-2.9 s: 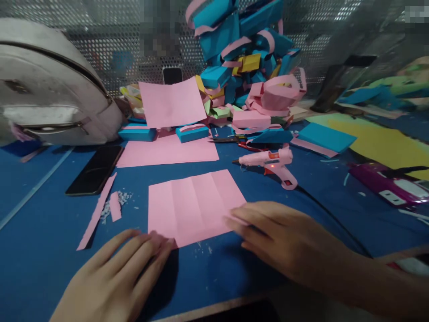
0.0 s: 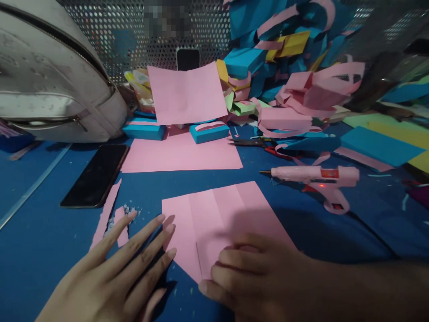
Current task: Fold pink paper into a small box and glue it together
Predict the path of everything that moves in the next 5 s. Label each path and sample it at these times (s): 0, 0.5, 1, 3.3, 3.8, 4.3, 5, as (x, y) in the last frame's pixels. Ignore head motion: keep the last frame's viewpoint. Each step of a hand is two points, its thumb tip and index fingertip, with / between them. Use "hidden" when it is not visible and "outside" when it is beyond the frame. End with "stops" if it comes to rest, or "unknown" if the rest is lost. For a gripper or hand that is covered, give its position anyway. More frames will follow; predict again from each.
creased pink paper sheet: (216, 227) (223, 234) (233, 227) (208, 218) (210, 216) stops
left hand: (168, 278)/(180, 249) outside/(211, 282) (274, 311)/(281, 273) (237, 278)/(257, 268) (248, 313)/(262, 267) (250, 317)/(263, 263) outside/(261, 270)
right hand: (231, 319)/(206, 290) (270, 311)/(238, 289) (322, 276)/(291, 260) (240, 237)/(247, 230) (247, 238)/(247, 223) (286, 261)/(259, 242) (273, 264)/(247, 244)

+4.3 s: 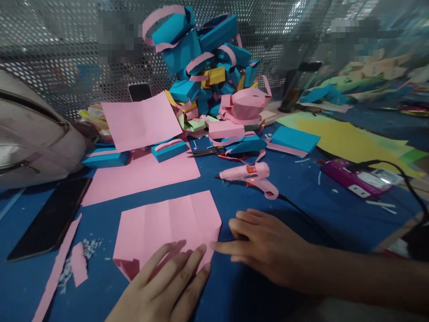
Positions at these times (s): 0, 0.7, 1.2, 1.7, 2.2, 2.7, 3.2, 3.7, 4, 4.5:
creased pink paper sheet: (169, 233) (168, 234) (168, 235) (169, 250) (170, 253) (169, 254) (167, 261) (168, 256) (165, 259) (172, 276)
left hand: (202, 320)/(211, 264) outside/(208, 271) outside/(212, 273) outside outside/(143, 300) outside/(137, 293) (120, 297)/(135, 265) (129, 304)/(132, 293) (121, 316)/(128, 305) outside
right hand: (231, 256)/(210, 245) (218, 263)/(201, 251) (216, 242)/(198, 234) (224, 262)/(203, 242) (226, 308)/(202, 279) (231, 300)/(204, 279) (230, 294)/(201, 255) (221, 270)/(226, 269) (224, 279)/(223, 281) (245, 316)/(235, 311)

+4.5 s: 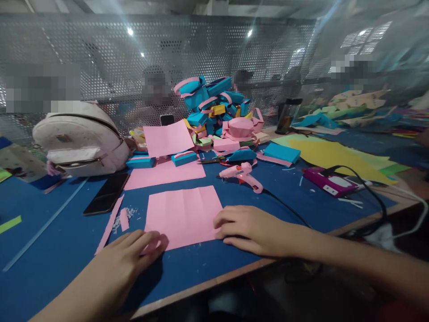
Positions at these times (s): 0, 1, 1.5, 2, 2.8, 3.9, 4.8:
creased pink paper sheet: (184, 217) (188, 218) (213, 259) (171, 248) (187, 223) (198, 261) (202, 273)
left hand: (149, 255)/(172, 243) (173, 201)/(182, 186) (162, 267)/(160, 272) unknown
right hand: (226, 241)/(220, 242) (214, 229)/(212, 230) (214, 213)/(198, 180) (215, 224)/(227, 222) (208, 203)/(205, 200) (213, 218)/(202, 223) (204, 245)/(189, 226)

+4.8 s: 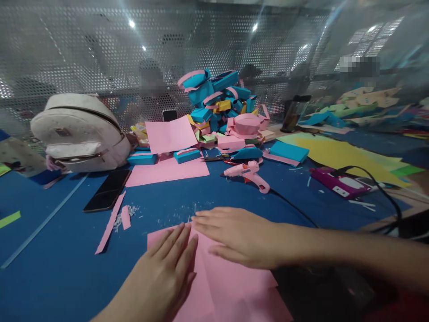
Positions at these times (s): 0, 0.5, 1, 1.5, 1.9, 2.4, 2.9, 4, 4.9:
creased pink paper sheet: (208, 276) (207, 276) (205, 275) (206, 273) (210, 270) (195, 277) (176, 190) (199, 225) (192, 224)
left hand: (191, 264)/(200, 236) (180, 277)/(183, 233) (165, 279)/(164, 238) (163, 266)/(167, 239) (187, 306)/(203, 258) (166, 236)/(193, 231) (219, 321)/(236, 313) (167, 220)/(165, 222) (164, 215)/(164, 215)
right hand: (211, 246)/(194, 226) (197, 253)/(186, 224) (215, 242)/(203, 218) (241, 226)/(231, 213) (226, 243)/(209, 224) (229, 257)/(193, 227) (248, 166)/(232, 148) (222, 206)/(213, 193) (213, 201)/(230, 207)

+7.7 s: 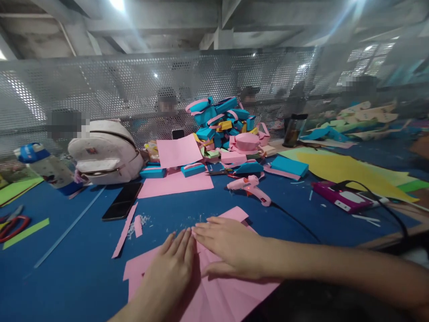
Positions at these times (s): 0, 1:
left hand: (186, 260)/(198, 238) (190, 298)/(207, 269)
right hand: (200, 282)/(192, 236) (233, 300)/(213, 240)

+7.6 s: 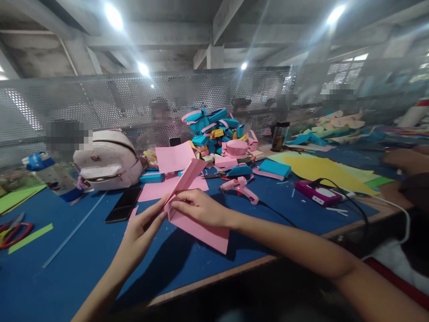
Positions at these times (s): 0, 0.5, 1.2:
creased pink paper sheet: (191, 207) (191, 204) (193, 219)
right hand: (172, 204)/(172, 214) (164, 202)/(168, 202) (162, 203)/(167, 201)

